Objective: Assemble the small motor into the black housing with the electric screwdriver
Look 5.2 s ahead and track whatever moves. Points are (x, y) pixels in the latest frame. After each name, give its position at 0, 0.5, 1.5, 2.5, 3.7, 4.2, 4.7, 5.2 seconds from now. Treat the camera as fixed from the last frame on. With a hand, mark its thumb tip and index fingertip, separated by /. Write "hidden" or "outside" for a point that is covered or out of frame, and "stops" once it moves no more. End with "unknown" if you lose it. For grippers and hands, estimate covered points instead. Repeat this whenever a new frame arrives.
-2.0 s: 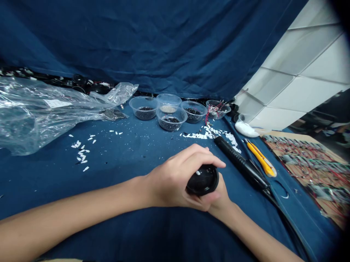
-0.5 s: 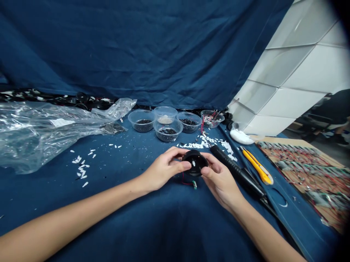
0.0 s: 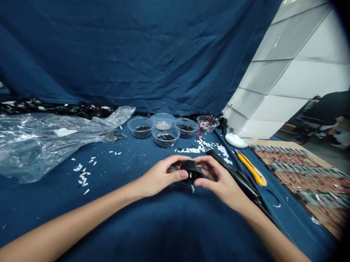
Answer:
black round housing with small wired motor: (191, 170) (211, 175) (167, 162) hidden (174, 159) stops
black electric screwdriver: (236, 177) (236, 177) (236, 177) (243, 181) (246, 153) (256, 152) (250, 159) (258, 156)
left hand: (190, 174)/(192, 160) (203, 176)/(207, 165) (170, 172)/(167, 166) (226, 167)/(228, 167) unknown
right hand: (194, 182)/(194, 164) (210, 171)/(203, 168) (231, 189)/(223, 191) (230, 174)/(227, 175) (240, 147)/(238, 150) (249, 147)/(246, 150) (248, 147)/(248, 151) (254, 147)/(250, 151)

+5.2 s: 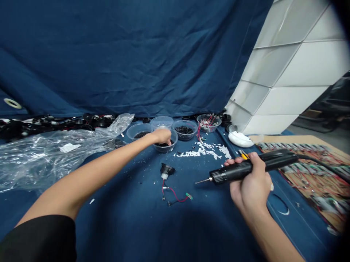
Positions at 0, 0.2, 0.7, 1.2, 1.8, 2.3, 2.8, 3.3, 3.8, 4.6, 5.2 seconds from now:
black round housing with small wired motor: (167, 171) (167, 171) (167, 171) (167, 171) (167, 171) (167, 171) (167, 171) (167, 171) (167, 171) (188, 194) (190, 197)
black electric screwdriver: (253, 167) (250, 167) (234, 170) (231, 170) (226, 171) (225, 171) (225, 170) (230, 169) (246, 169) (244, 181) (238, 180)
tiny black screw: hidden hidden (183, 143) (196, 179) (197, 180) (197, 180) (197, 178) (197, 178) (196, 186) hidden hidden
left hand: (170, 145)/(167, 144) (171, 142)/(168, 141) (183, 143)/(178, 143) (198, 177)/(195, 171) (196, 185)/(193, 183) (196, 183)/(193, 182) (192, 182)/(197, 179) (195, 180)/(194, 180) (173, 175)/(162, 165) (182, 204)/(188, 184) (183, 205)/(191, 185)
right hand: (250, 154)/(247, 158) (250, 154)/(246, 158) (236, 156)/(234, 160) (233, 157)/(232, 160) (228, 159)/(227, 161) (227, 159)/(226, 162) (228, 159)/(227, 162) (235, 157)/(232, 160) (261, 153)/(247, 156) (262, 170)/(252, 167) (248, 169)/(244, 168)

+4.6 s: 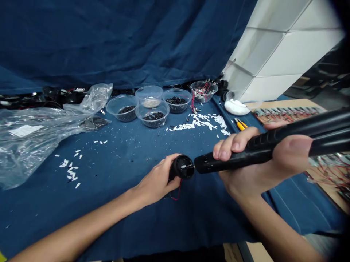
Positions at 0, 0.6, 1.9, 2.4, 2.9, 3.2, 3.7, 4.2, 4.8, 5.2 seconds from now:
black electric screwdriver: (271, 144) (262, 145) hidden (288, 133) (293, 131) (284, 133) (240, 139) (219, 132) (217, 139) (219, 137)
left hand: (177, 176)/(182, 157) (178, 178)/(186, 158) (177, 174)/(183, 156) (161, 121)/(164, 117) (159, 121)/(155, 119) (159, 110)/(159, 112) (187, 147)/(192, 145) (183, 149)/(181, 152) (185, 153)/(182, 156) (187, 150)/(185, 155)
right hand: (297, 125)/(270, 127) (272, 127)/(258, 129) unknown

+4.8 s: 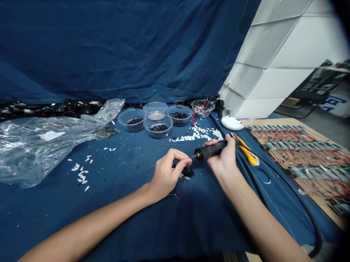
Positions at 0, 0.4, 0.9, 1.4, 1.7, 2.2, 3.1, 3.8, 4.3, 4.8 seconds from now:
black electric screwdriver: (215, 149) (216, 148) (215, 148) (217, 149) (220, 150) (235, 147) (271, 164) (256, 190) (250, 206) (222, 197)
tiny black screw: (191, 158) (193, 158) (193, 166) (190, 167) (196, 170) (199, 153) hidden hidden hidden hidden
left hand: (188, 159)/(185, 162) (189, 156)/(188, 160) (192, 171)/(189, 166) (188, 170)/(188, 168) (192, 174)/(194, 170) (195, 181)/(183, 162) (189, 186)/(188, 166) (188, 186)/(188, 166) (186, 190)/(188, 170) (187, 186)/(186, 167)
right hand: (226, 134)/(221, 140) (227, 135)/(222, 140) (227, 137)/(222, 142) (230, 138)/(225, 144) (233, 137)/(226, 142) (249, 135)/(241, 140) (267, 155)/(250, 157) (251, 187)/(252, 174) (256, 223)/(252, 187) unknown

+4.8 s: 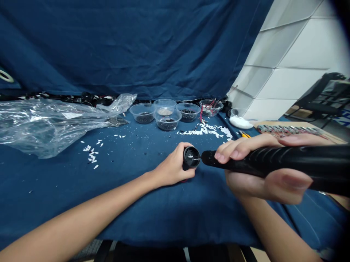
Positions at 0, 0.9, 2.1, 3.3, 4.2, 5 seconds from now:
black round housing with small wired motor: (191, 158) (185, 148) (183, 139) (188, 164) (187, 165) (188, 162)
black electric screwdriver: (215, 147) (185, 143) stops
left hand: (195, 170)/(195, 151) (190, 159)/(184, 137) (187, 148)/(182, 130) (188, 177)/(189, 151) (189, 117)/(189, 115) (195, 100)/(193, 103)

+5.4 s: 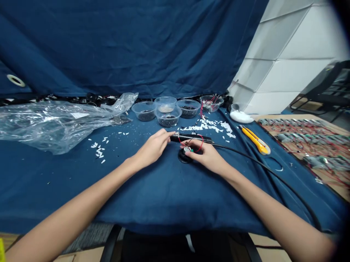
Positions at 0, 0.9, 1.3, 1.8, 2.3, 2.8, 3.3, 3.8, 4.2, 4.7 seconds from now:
left hand: (169, 138)/(177, 133) (176, 145)/(177, 143) (176, 146)/(182, 147) (181, 154)/(184, 154) (181, 156)/(183, 156) (181, 157)/(183, 156) (182, 161)/(182, 154) (180, 161)/(182, 160) stops
right hand: (185, 152)/(181, 147) (187, 153)/(187, 144) (186, 153)/(186, 144) (185, 155)/(184, 145) (185, 156)/(184, 145) (185, 155)/(184, 147) (186, 154)/(186, 145) (188, 152)/(188, 145) (202, 138)/(198, 144) (203, 137)/(202, 141)

